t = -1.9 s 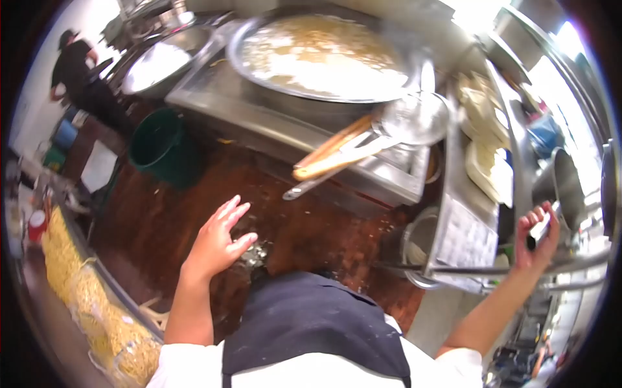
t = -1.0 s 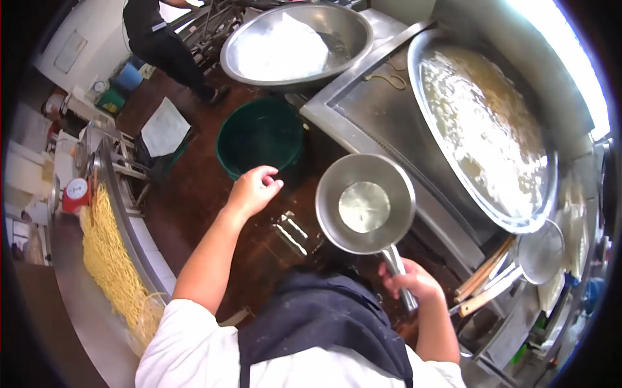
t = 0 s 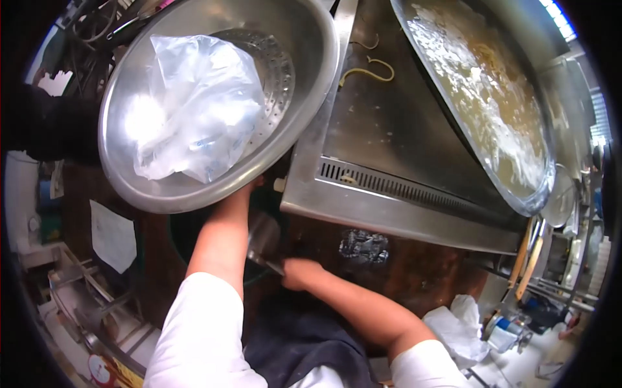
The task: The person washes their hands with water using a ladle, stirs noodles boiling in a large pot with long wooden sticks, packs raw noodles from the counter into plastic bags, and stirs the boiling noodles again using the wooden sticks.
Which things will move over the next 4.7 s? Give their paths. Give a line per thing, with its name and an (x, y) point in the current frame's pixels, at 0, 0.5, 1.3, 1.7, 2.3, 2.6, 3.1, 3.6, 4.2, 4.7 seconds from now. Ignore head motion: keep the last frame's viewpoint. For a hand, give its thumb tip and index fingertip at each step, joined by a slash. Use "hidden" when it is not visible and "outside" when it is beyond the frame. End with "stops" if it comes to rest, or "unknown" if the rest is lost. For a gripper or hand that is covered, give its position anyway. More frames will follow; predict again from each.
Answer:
steel ladle with long handle: (262, 238) (261, 249) (257, 279) (442, 127) outside outside outside (525, 24) (542, 153) (521, 239)
stray yellow noodle strands: (371, 71) (371, 71) (371, 71) (371, 71) (371, 71) (371, 71) (371, 71) (364, 72) (386, 111) (411, 167)
left hand: (265, 160)/(257, 143) (270, 165)/(261, 148) (178, 268)/(174, 240) (230, 254)/(220, 224) (327, 67)/(319, 46) outside (371, 10)/(371, 8) (387, 106)/(383, 103) (376, 145)/(380, 132) (401, 148)/(404, 132)
right hand: (289, 281)/(287, 272) (260, 234)/(262, 231) (326, 353)/(312, 335) (516, 340)/(497, 298) outside outside outside unknown

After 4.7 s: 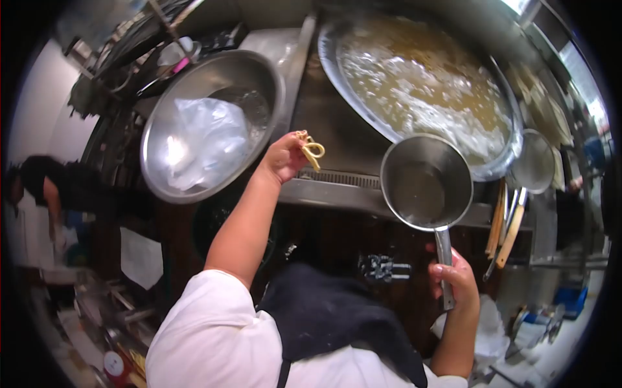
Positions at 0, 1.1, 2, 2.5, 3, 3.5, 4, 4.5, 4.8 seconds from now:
steel ladle with long handle: (427, 184) (332, 170) (325, 140) stops
left hand: (304, 143)/(307, 135) (178, 102)/(195, 92) (309, 126)/(313, 141) (326, 126)/(323, 132) (317, 142)/(324, 144) (336, 141)/(333, 140) (375, 139)/(364, 126) (388, 129)/(384, 116) (314, 125)/(322, 124)
right hand: (437, 269)/(432, 248) (334, 259)/(340, 237) (344, 147)/(356, 165) (320, 124)/(324, 134) (321, 149)/(321, 152) (360, 168)/(363, 159) (361, 163)/(366, 150) (347, 157)/(352, 144) (330, 139)/(328, 142)

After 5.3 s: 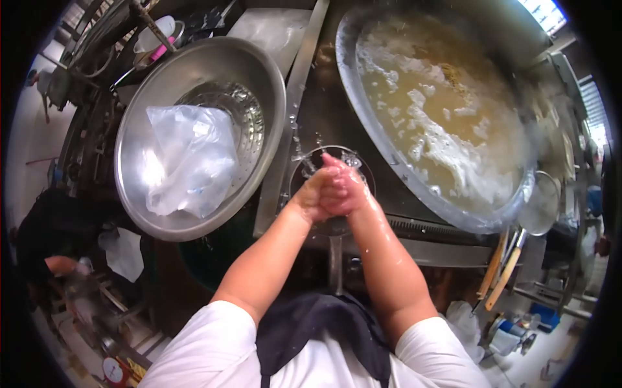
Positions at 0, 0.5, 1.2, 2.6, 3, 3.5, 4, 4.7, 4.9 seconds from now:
steel ladle with long handle: (332, 184) (332, 184) (354, 194) (333, 141) (330, 138) (438, 174) (561, 288) (584, 281) (583, 286)
left hand: (334, 169)/(337, 179) (328, 163)/(324, 162) (345, 111)/(352, 99) (351, 220)/(354, 208) (311, 195)/(308, 184) (467, 254)/(464, 241) (439, 305)/(434, 294) (422, 322)/(413, 311) (433, 314)/(424, 306)
right hand: (331, 157)/(339, 174) (348, 234)/(356, 236) (342, 267)/(348, 260) (338, 243)/(334, 237) (330, 163)/(332, 159) (439, 287)/(442, 266) (528, 334)/(529, 325) (584, 294)/(582, 291) unknown

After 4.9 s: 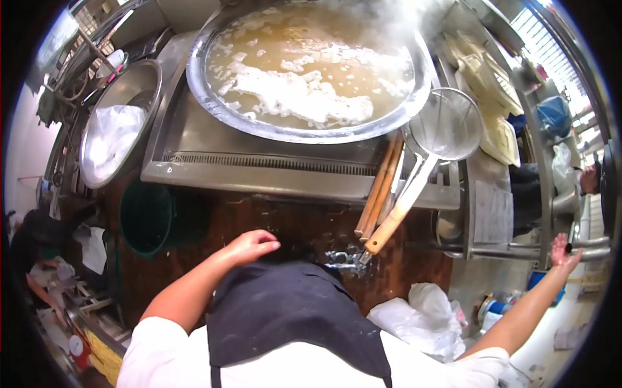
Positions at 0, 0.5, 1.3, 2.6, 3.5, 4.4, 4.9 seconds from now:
long wooden stick: (376, 186) (378, 176) (277, 203) (124, 142) (137, 59) (210, 50) (168, 78)
long wooden stick: (384, 189) (386, 179) (336, 211) (153, 158) (269, 72) (380, 77) (341, 47)
left hand: (277, 248)/(274, 242) (378, 217)/(375, 218) (257, 242)/(259, 246) (100, 216)/(108, 208) (111, 94)/(115, 92) (197, 56)/(200, 56) (152, 87)/(154, 88)
right hand: (579, 244)/(568, 239) (394, 253)/(402, 245) (341, 236)/(323, 243) (114, 260)/(119, 208) (271, 85)/(281, 82) (413, 99)/(417, 94) (366, 69)/(370, 62)

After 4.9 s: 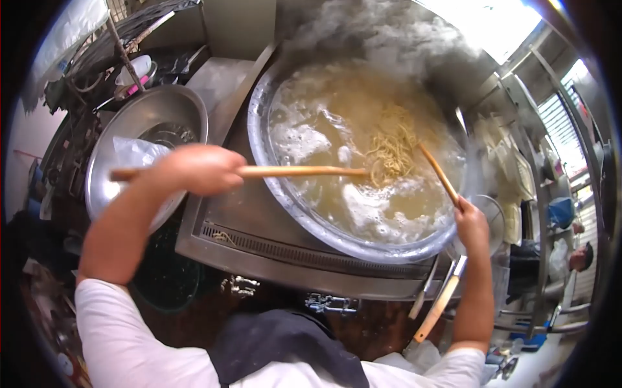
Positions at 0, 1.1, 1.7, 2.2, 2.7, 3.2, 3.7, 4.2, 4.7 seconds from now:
long wooden stick: (258, 172) (276, 105) (353, 151) (274, 177) (245, 104) (302, 133) (299, 165) (265, 113) (327, 169)
long wooden stick: (440, 176) (414, 190) (482, 268) (395, 219) (387, 186) (452, 259) (441, 185) (435, 231) (467, 253)
left hand: (235, 182)/(232, 177) (231, 125)/(231, 122) (364, 164)/(364, 159) (244, 190)/(244, 188) (202, 137)/(201, 137) (295, 141)/(290, 145) (291, 179)/(285, 174) (243, 128)/(238, 127) (333, 186)/(334, 181)
right hand: (459, 210)/(460, 200) (412, 200)/(416, 195) (523, 357)/(532, 336) (403, 243)/(406, 234) (389, 197)/(390, 191) (496, 334)/(496, 320) (452, 204)/(451, 204) (441, 284)/(451, 268) (496, 348)/(511, 322)

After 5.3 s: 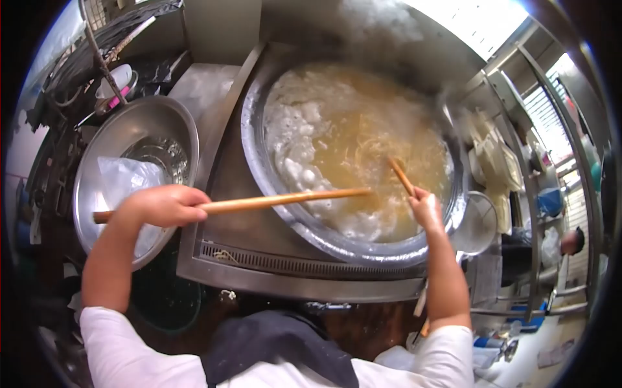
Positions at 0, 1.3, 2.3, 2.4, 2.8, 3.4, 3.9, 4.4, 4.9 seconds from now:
long wooden stick: (248, 204) (285, 200) (286, 118) (322, 114) (349, 133) (308, 173) (266, 204) (220, 198) (235, 144)
long wooden stick: (403, 179) (430, 252) (436, 258) (450, 270) (461, 236) (424, 217) (458, 281) (406, 189) (444, 211)
left hand: (205, 218)/(210, 213) (281, 211)/(276, 207) (283, 124)/(282, 123) (318, 122)/(315, 119) (345, 142)/(343, 137) (308, 182)/(306, 179) (259, 215)/(261, 210) (172, 223)/(174, 220) (228, 154)/(226, 152)
right hand: (409, 199)/(411, 191) (460, 281)/(457, 274) (475, 312)/(474, 301) (503, 342)/(499, 334) (485, 268)/(486, 260) (434, 242)/(434, 233) (500, 359)/(511, 334) (411, 212)/(414, 205) (471, 252)/(466, 246)

